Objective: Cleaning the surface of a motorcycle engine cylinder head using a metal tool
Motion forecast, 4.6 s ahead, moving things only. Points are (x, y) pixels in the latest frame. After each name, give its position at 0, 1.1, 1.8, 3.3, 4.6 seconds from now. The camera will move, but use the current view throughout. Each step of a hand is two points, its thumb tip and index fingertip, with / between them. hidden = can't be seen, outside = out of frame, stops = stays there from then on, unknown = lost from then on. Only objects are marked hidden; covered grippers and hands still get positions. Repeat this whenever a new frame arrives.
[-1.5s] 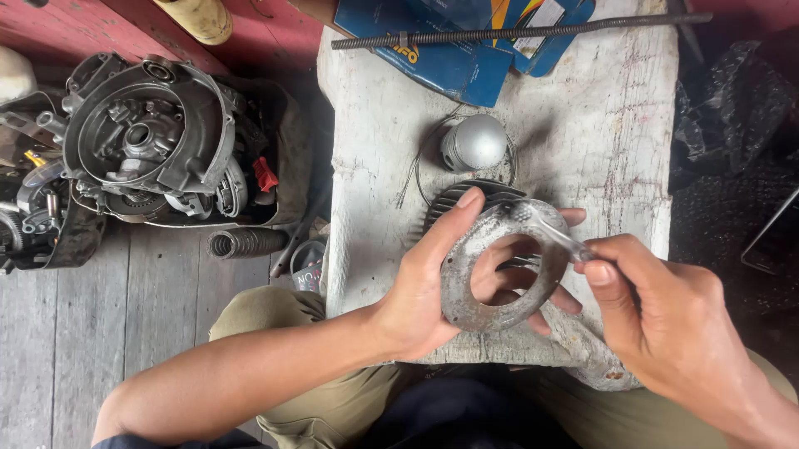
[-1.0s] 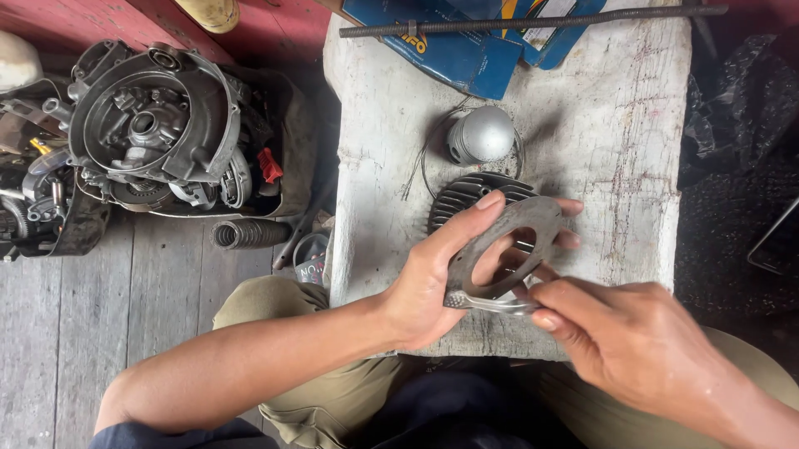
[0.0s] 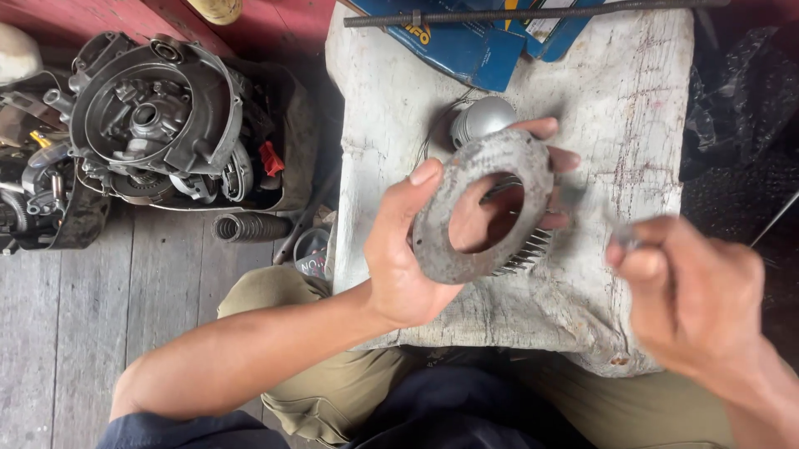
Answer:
flat metal ring plate: (483, 207) (490, 220) (502, 224) (476, 219) (532, 206)
small metal brush: (614, 231) (576, 214) (575, 226) (552, 208) (613, 206)
left hand: (433, 166)/(553, 134) (450, 166)/(553, 156) (468, 164)/(571, 166) (429, 177)/(530, 150) (501, 151)/(603, 149)
right hand: (640, 256)/(623, 251) (625, 241)/(617, 245) (629, 257)/(627, 256) (583, 244)/(582, 266) (639, 252)/(628, 273)

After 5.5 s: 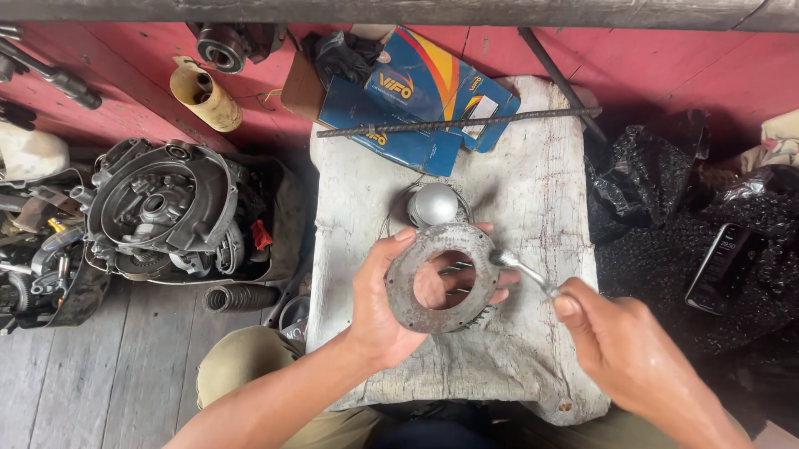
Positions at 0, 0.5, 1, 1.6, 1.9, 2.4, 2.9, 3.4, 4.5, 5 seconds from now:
flat metal ring plate: (442, 277) (441, 284) (439, 281) (440, 281) (442, 289) (436, 277) (437, 280) (462, 308) (446, 301) (420, 286)
small metal brush: (532, 274) (520, 288) (497, 315) (507, 314) (515, 287) (503, 325) (501, 332) (502, 282) (465, 330) (508, 273)
left hand: (412, 237)/(489, 232) (418, 236)/(485, 239) (421, 239)/(483, 239) (427, 237)/(482, 244) (430, 243)/(481, 254) (414, 231)/(475, 237) (419, 235)/(477, 242) (451, 262)/(509, 271) (439, 264)/(484, 260) (387, 246)/(459, 235)
right hand: (560, 306)/(571, 324) (550, 319)/(561, 324) (530, 340)/(538, 335) (536, 331)/(527, 318) (550, 313)/(560, 316) (526, 344)/(526, 343) (520, 347)/(533, 348) (531, 312)/(537, 317) (498, 345)/(498, 338) (533, 298)/(544, 319)

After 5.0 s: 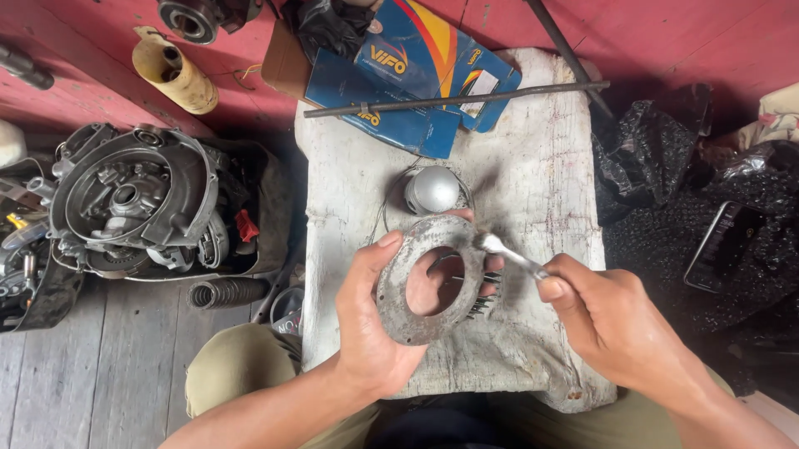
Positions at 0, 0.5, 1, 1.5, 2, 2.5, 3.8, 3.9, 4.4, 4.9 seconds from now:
flat metal ring plate: (431, 279) (428, 269) (423, 263) (451, 288) (460, 298) (459, 298) (442, 280) (434, 275) (413, 259) (411, 259)
small metal brush: (518, 259) (483, 299) (490, 286) (524, 255) (510, 267) (508, 263) (457, 338) (461, 335) (476, 305) (459, 323)
left hand: (393, 237)/(471, 221) (387, 228)/(465, 211) (377, 226)/(456, 201) (428, 252)/(496, 231) (450, 247)/(508, 254) (445, 249)/(504, 251) (409, 224)/(483, 231) (395, 220)/(474, 222) (356, 217)/(445, 199) (353, 216)/(444, 198)
right hand: (547, 286)/(557, 307) (518, 321)/(521, 327) (523, 315)/(523, 308) (552, 289)/(564, 308) (537, 300)/(538, 315) (532, 302)/(536, 319) (489, 355)/(502, 355) (495, 352)/(499, 348) (509, 329)/(517, 327) (497, 345)/(500, 333)

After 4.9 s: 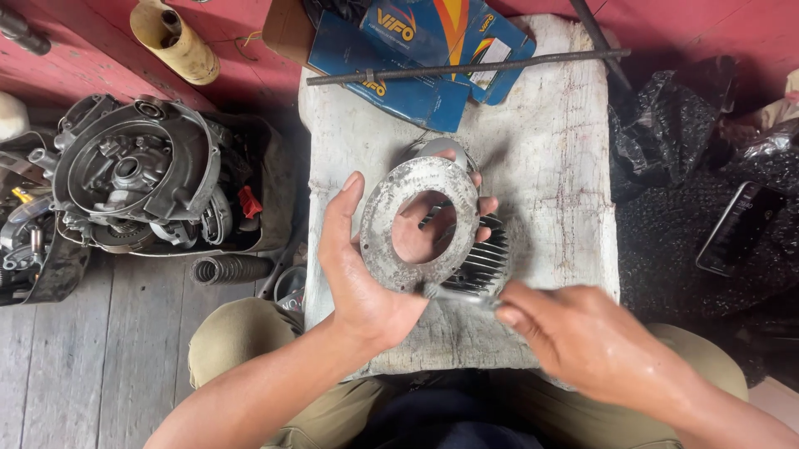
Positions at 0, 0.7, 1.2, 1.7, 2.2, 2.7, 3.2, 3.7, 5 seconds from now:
flat metal ring plate: (419, 224) (430, 233) (469, 269) (408, 223) (452, 260) (458, 263) (423, 239) (417, 229) (423, 255)
small metal brush: (467, 298) (460, 302) (498, 256) (492, 259) (471, 287) (481, 282) (506, 261) (459, 310) (495, 277)
left hand: (360, 178)/(456, 161) (387, 190)/(466, 174) (443, 222)/(511, 216) (353, 186)/(441, 154) (414, 218)/(494, 203) (435, 219)/(508, 210) (376, 195)/(458, 175) (371, 190)/(454, 166) (371, 308)/(450, 195)
right hand: (505, 320)/(509, 309) (499, 320)/(500, 311) (530, 288)/(530, 287) (523, 294)/(535, 294) (506, 315)/(504, 302) (512, 312)/(506, 298) (540, 297)/(540, 305) (492, 331)/(504, 332) (525, 306)/(533, 327)

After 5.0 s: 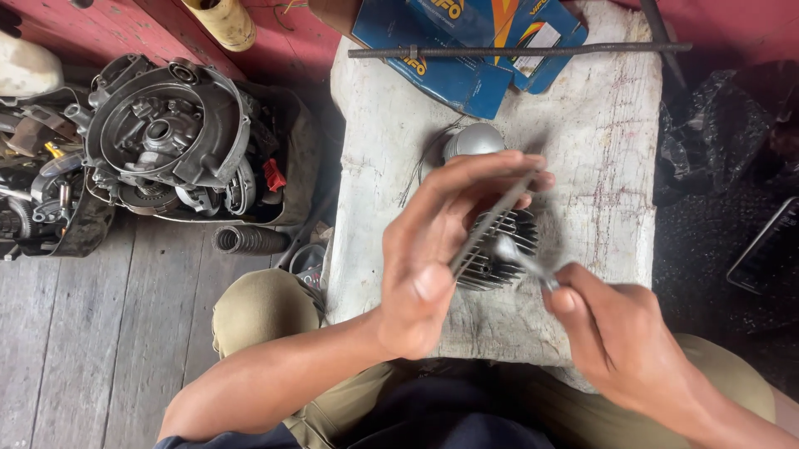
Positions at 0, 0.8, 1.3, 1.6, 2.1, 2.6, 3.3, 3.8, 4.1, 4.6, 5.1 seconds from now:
flat metal ring plate: (489, 224) (448, 192) (443, 175) (449, 180) (462, 196) (470, 202) (461, 200) (464, 202) (469, 205) stops
small metal brush: (529, 264) (508, 297) (577, 212) (576, 215) (494, 295) (525, 276) (516, 268) (520, 270) (525, 267) (531, 249) (503, 272)
left hand: (439, 272)/(517, 166) (385, 157)/(486, 123) (380, 140)/(485, 124) (389, 143)/(488, 127) (406, 152)/(501, 129) (417, 156)/(515, 148) (419, 159)/(505, 147) (418, 158)/(507, 147) (421, 158)/(511, 149) stops
right hand: (561, 297)/(564, 319) (553, 310)/(546, 304) (608, 246)/(601, 250) (605, 246)/(604, 253) (534, 310)/(533, 303) (557, 292)/(558, 297) (556, 290)/(551, 297) (551, 296)/(552, 295) (558, 291)/(559, 295) (565, 272)/(557, 283) (541, 303)/(550, 303)

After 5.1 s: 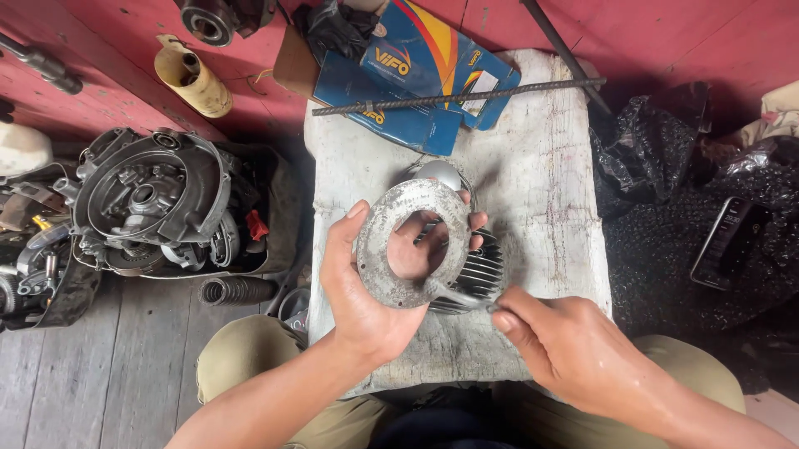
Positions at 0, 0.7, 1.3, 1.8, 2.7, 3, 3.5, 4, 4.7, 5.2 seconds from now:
flat metal ring plate: (413, 243) (401, 241) (401, 242) (402, 244) (401, 242) (401, 241) (404, 251) (413, 250) (400, 245) (397, 237)
small metal brush: (466, 298) (489, 287) (484, 291) (489, 285) (480, 279) (476, 283) (485, 261) (486, 278) (469, 294) (489, 260)
left hand: (361, 204)/(445, 190) (346, 203)/(432, 186) (346, 204)/(430, 190) (347, 206)/(432, 191) (347, 205)/(431, 192) (345, 202)/(432, 193) (350, 211)/(430, 223) (361, 207)/(427, 206) (346, 206)/(409, 204) (342, 189)/(410, 187)
right hand: (503, 323)/(513, 322) (523, 312)/(521, 310) (517, 315)/(521, 316) (520, 308)/(516, 308) (510, 305)/(518, 308) (506, 307)/(513, 309) (516, 288)/(527, 297) (522, 296)/(527, 320) (505, 311)/(513, 338) (531, 284)/(533, 308)

